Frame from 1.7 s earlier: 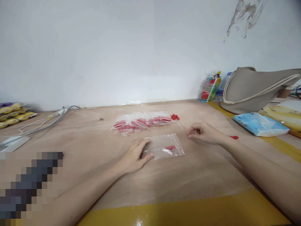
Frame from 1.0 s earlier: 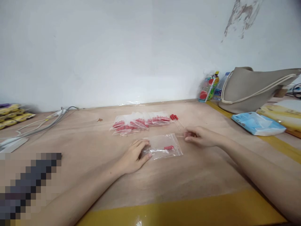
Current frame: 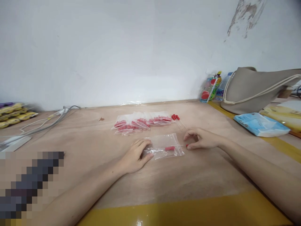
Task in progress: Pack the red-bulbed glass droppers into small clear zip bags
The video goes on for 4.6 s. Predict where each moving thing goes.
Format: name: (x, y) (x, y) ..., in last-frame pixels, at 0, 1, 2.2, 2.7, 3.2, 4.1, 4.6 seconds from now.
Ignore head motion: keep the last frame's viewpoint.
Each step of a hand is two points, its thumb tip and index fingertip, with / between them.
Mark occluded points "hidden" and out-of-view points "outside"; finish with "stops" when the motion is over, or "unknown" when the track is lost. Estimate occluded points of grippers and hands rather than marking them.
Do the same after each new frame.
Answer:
red-bulbed glass dropper: (179, 146) (169, 144) (164, 152) (164, 152) (164, 152) hidden hidden
red-bulbed glass dropper: (181, 122) (181, 122) (181, 122) (184, 118) (180, 133) (166, 145) (164, 146)
right hand: (188, 149)/(185, 141) (177, 141)/(177, 136) (182, 126)/(184, 125) (181, 120)/(182, 114) (180, 130)/(184, 126) (175, 142)/(174, 139) (171, 144)/(169, 146)

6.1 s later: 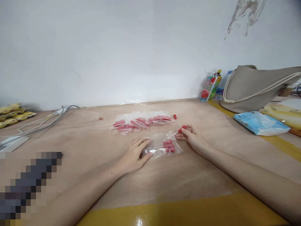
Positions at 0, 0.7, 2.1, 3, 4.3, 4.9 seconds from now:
red-bulbed glass dropper: (175, 134) (165, 141) hidden hidden hidden hidden
red-bulbed glass dropper: (177, 122) (177, 122) (185, 128) (177, 132) (162, 141) (164, 139)
right hand: (180, 128)/(184, 127) (171, 136)/(169, 137) (184, 126)/(191, 115) (180, 130)/(182, 128) (168, 134)/(168, 138) (169, 137)/(169, 140)

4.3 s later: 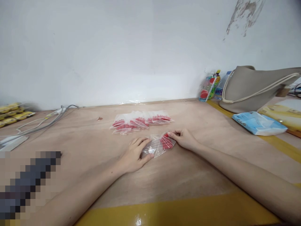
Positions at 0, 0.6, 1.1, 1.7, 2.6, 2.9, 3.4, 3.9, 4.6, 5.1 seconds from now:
small clear zip bag: (159, 144) (160, 145) (160, 144) (162, 145) (164, 145) (163, 142) (163, 139) (164, 140) (163, 138) (162, 137)
left hand: (152, 155)/(153, 140) (152, 154)/(154, 140) (153, 154)/(156, 141) (152, 155)/(155, 143) (163, 154)/(163, 147) (160, 153)/(160, 155) (160, 149)/(158, 153) (156, 156)/(156, 148) (152, 147)/(150, 148) (166, 145)/(165, 146)
right hand: (168, 134)/(167, 137) (169, 136)/(168, 139) (169, 134)/(167, 139) (178, 136)/(175, 132) (170, 155)/(167, 151) (173, 149)/(169, 148) (166, 148)/(170, 148) (178, 151)/(176, 147) (177, 143)/(180, 147) (171, 145)/(173, 147)

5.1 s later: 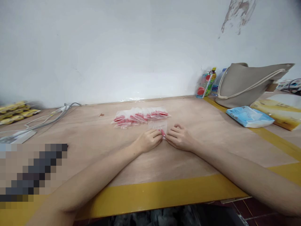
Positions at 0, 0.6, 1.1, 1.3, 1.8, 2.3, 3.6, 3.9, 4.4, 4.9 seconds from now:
small clear zip bag: (158, 129) (158, 128) (157, 130) (157, 130) (158, 131) (188, 117) (183, 114) stops
clear zip bag of droppers: hidden hidden (159, 113) (159, 113) (159, 113) (159, 113) (158, 131) stops
left hand: (162, 138)/(162, 139) (163, 137)/(162, 138) (150, 138)/(150, 138) (149, 138)/(148, 138) (156, 143)/(157, 138) (157, 116)/(159, 111) (151, 141)/(152, 141) (150, 139)/(152, 139) (164, 138)/(165, 138) (164, 136)/(164, 138)
right hand: (167, 137)/(169, 139) (168, 135)/(170, 139) (170, 135)/(171, 138) (170, 135)/(172, 138) (166, 139)/(160, 137) (194, 121)/(194, 123) (170, 138)/(171, 139) (169, 137)/(171, 139) (166, 137)/(167, 138) (167, 135)/(168, 138)

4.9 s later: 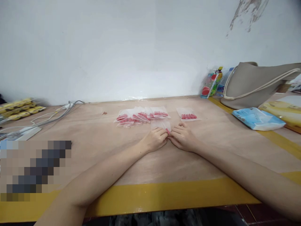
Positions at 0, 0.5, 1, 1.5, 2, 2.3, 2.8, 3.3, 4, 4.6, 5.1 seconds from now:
clear zip bag of droppers: (161, 129) (162, 130) (163, 129) (162, 129) (161, 129) (162, 129) (163, 130) (195, 105) (178, 113) stops
clear zip bag of droppers: (159, 112) (159, 112) (159, 112) (159, 112) (159, 112) (159, 112) (159, 112) (159, 112) (166, 120) (161, 129) (159, 128)
left hand: (167, 136)/(167, 138) (160, 137)/(159, 139) (156, 137)/(157, 135) (157, 138)/(158, 138) (157, 138)/(157, 140) (156, 138)/(155, 140) (157, 141)/(160, 134) (156, 119)/(159, 113) (162, 126)/(163, 126) (157, 141)/(158, 142) (167, 138)/(168, 138)
right hand: (170, 135)/(171, 138) (173, 135)/(174, 137) (169, 136)/(169, 136) (160, 136)/(160, 137) (163, 136)/(165, 138) (176, 135)/(177, 137) (175, 134)/(173, 135) (199, 107)/(201, 110) (177, 129)/(176, 125) (174, 136)/(175, 138) (170, 136)/(170, 138)

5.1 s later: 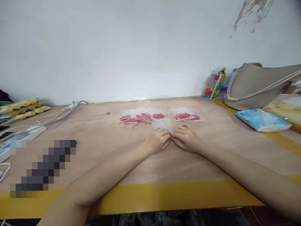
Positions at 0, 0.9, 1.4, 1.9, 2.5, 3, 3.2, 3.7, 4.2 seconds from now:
clear zip bag of droppers: (163, 128) (164, 128) (164, 129) (181, 115) (177, 112) stops
clear zip bag of droppers: (158, 114) (158, 114) (158, 114) (159, 114) (145, 115) (155, 120) stops
pile of filled zip bags: (136, 117) (136, 117) (136, 117) (134, 118) (121, 118) stops
left hand: (170, 138)/(171, 139) (160, 135)/(160, 137) (158, 137)/(157, 139) (157, 122)/(158, 114) (143, 120)/(145, 120) (155, 130)/(157, 126) (153, 129)/(154, 124) (149, 128)/(149, 129) (160, 127)/(161, 127)
right hand: (173, 137)/(173, 138) (176, 134)/(178, 136) (174, 137)/(173, 136) (189, 113)/(189, 114) (179, 119)/(180, 116) (166, 126)/(165, 127) (167, 125)/(166, 128) (167, 124)/(168, 126) (163, 126)/(164, 126)

